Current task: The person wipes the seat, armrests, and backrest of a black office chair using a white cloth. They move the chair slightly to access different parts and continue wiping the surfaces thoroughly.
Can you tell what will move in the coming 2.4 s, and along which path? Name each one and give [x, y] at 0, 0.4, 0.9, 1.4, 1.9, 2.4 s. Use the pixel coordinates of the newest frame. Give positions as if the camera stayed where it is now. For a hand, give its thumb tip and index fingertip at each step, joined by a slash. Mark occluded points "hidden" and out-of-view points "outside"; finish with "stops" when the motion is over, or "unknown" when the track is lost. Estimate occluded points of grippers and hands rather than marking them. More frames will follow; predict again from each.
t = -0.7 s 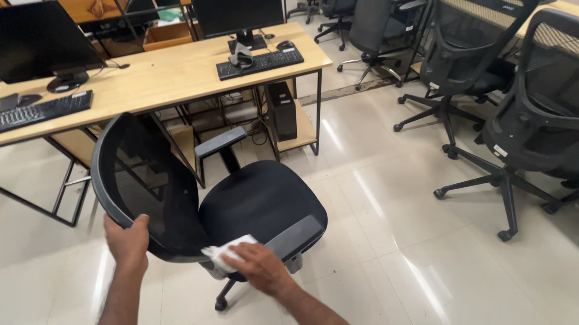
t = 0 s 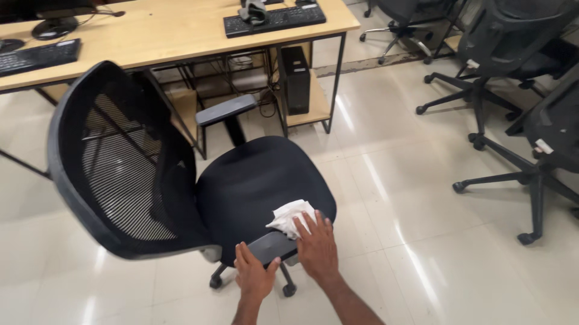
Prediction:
white cloth: [292, 218] [278, 225] [271, 233] [267, 237] [268, 238] [263, 238]
left hand: [278, 261]/[240, 245] [275, 263]/[239, 246] [268, 264]/[235, 243] [264, 268]/[232, 246] stops
right hand: [296, 241]/[293, 219] [291, 245]/[286, 223] [285, 257]/[279, 233] [278, 263]/[274, 238] stops

